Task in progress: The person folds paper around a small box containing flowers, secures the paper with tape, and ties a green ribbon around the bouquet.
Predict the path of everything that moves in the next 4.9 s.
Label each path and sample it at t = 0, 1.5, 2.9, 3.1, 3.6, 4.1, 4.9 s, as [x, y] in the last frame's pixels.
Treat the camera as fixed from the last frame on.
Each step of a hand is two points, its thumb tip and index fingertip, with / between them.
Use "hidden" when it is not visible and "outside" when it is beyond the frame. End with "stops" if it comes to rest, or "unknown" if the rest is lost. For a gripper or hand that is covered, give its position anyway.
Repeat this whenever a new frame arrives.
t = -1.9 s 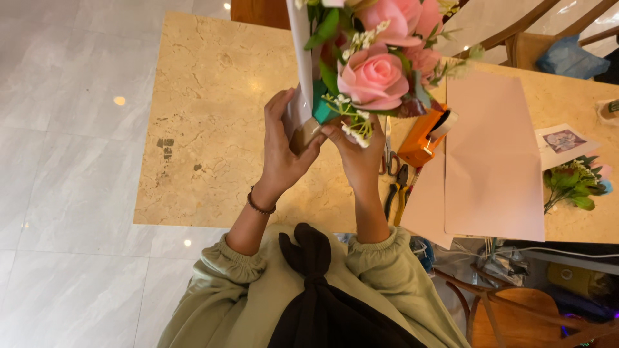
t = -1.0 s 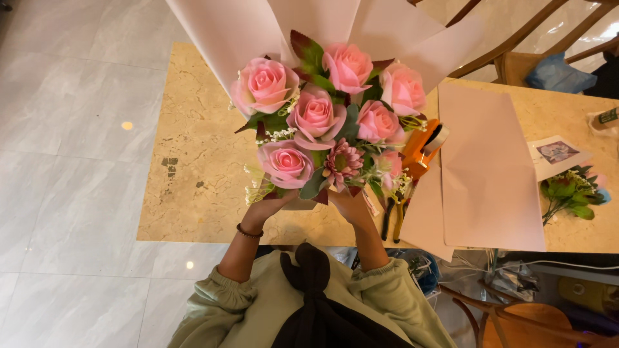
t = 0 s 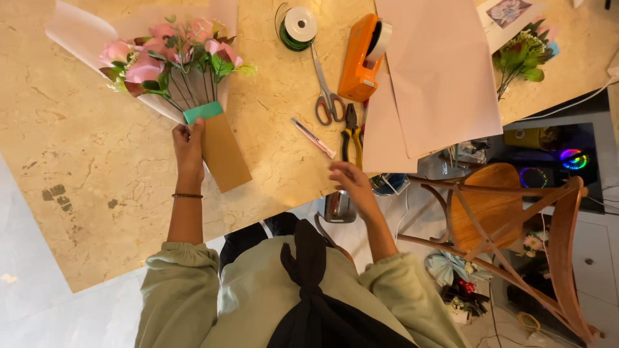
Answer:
spool of green ribbon: [298, 27] [288, 50] [298, 132] [307, 123] [271, 171] [283, 170] [332, 165]
left hand: [203, 117]/[189, 122] [167, 184]/[180, 201] [236, 174]/[236, 194] [239, 191]/[231, 206] [176, 197]/[192, 193] [213, 181]/[223, 200] [72, 222]/[98, 231]
right hand: [336, 177]/[334, 170] [276, 64]/[289, 40] [302, 137]/[303, 106] [327, 114]/[305, 109] [283, 183]/[263, 140] [301, 176]/[271, 142] [358, 169]/[322, 149]

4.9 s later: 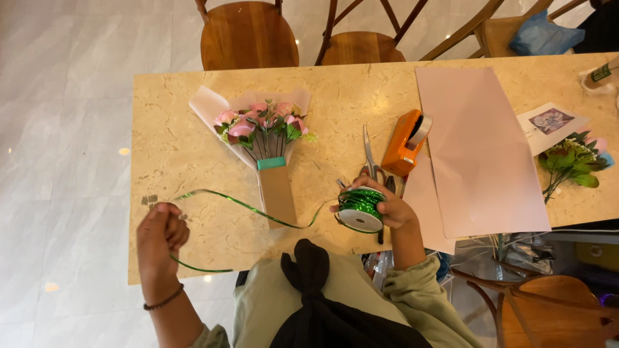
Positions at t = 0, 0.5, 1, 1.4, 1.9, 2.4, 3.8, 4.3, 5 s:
pink rose bouquet wrapped in paper: [266, 142] [266, 142] [266, 142] [260, 142] [264, 136] [271, 157] stops
spool of green ribbon: [361, 209] [362, 148] stops
left hand: [164, 209]/[177, 220] [232, 258]/[244, 258] [271, 256]/[272, 245] [288, 245]/[294, 249] [274, 236]/[272, 236] [255, 184]/[253, 185] [266, 184]/[269, 186] [249, 194]/[251, 195] [249, 200]/[249, 208]
right hand: [381, 213]/[354, 195] [344, 154]/[356, 134] [294, 173]/[300, 162] [259, 177]/[281, 170] [267, 166]/[277, 172] [299, 189]/[297, 181] [294, 190]/[291, 184] [309, 180]/[309, 178] [313, 175]/[312, 176]

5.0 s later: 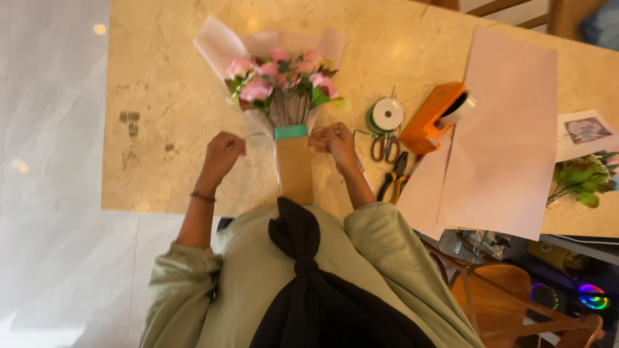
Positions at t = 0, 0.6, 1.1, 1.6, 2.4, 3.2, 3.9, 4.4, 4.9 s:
scissors: [386, 140] [386, 140] [386, 140] [386, 140] [386, 140] [400, 129] [356, 207] [334, 188] [332, 189]
left hand: [248, 146]/[246, 153] [288, 133]/[289, 137] [291, 132]/[290, 124] [316, 143]/[319, 137] [322, 142]/[320, 139] [322, 143]/[320, 139] [326, 142]/[322, 137] [326, 140]/[323, 136] [319, 140]/[322, 137]
right hand: [325, 133]/[323, 132] [307, 140]/[307, 136] [311, 144]/[313, 139] [329, 146]/[327, 141] [404, 188]/[404, 186] [394, 139]/[405, 144] [359, 220]/[343, 228] [335, 190]/[327, 211] [327, 192]/[318, 210]

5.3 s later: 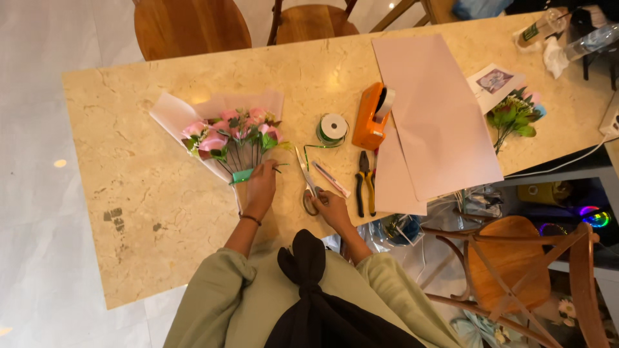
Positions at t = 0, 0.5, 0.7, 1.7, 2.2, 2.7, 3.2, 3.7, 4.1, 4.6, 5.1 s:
piece of green ribbon: [247, 179] [244, 183] [244, 183] [237, 183] [236, 183] [235, 182] [235, 182] [266, 176] [266, 176] [246, 181] [261, 179]
left hand: [277, 173]/[279, 165] [273, 177]/[279, 170] [273, 176]/[275, 169] [270, 186]/[270, 182] [269, 187]/[271, 184] [265, 187]/[266, 187] [265, 188]/[264, 188] [264, 187]/[263, 187] [265, 187]/[262, 184] [226, 189]/[224, 192] [266, 183]/[257, 185]
right hand: [308, 202]/[317, 200] [294, 179]/[287, 171] [281, 177]/[275, 172] [267, 184]/[266, 179] [270, 185]/[269, 184] [266, 183]/[262, 181] [268, 173]/[272, 175] stops

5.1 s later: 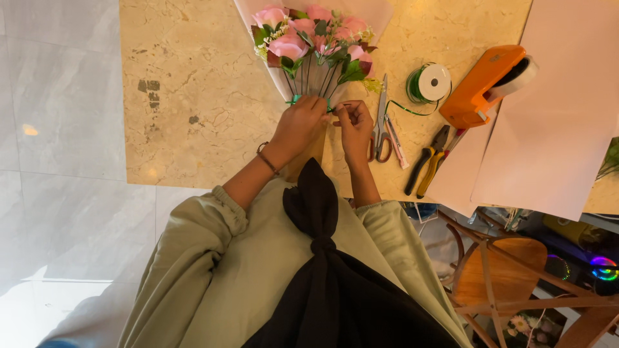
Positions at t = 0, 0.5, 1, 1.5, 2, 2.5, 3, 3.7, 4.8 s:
pink rose bouquet wrapped in paper: [311, 73] [311, 73] [311, 73] [311, 73] [311, 73] [311, 73] [314, 75] [319, 58] [345, 59]
piece of green ribbon: [329, 111] [319, 110] [317, 113] [324, 110] [323, 115] [328, 111] [314, 110] [304, 121] hidden
left hand: [333, 120]/[323, 118] [308, 114]/[303, 118] [300, 118]/[296, 121] [324, 104]/[321, 115] [313, 90]/[317, 106] [326, 100]/[323, 113] [299, 113]/[285, 104] [322, 137]/[307, 123] [321, 154]/[296, 95]
right hand: [341, 111]/[341, 113] [343, 111]/[344, 116] [346, 108]/[350, 113] [348, 109]/[349, 111] [354, 96]/[354, 106] [350, 109]/[353, 109] [321, 117]/[329, 119] [341, 114]/[342, 124] [348, 131]/[345, 140]

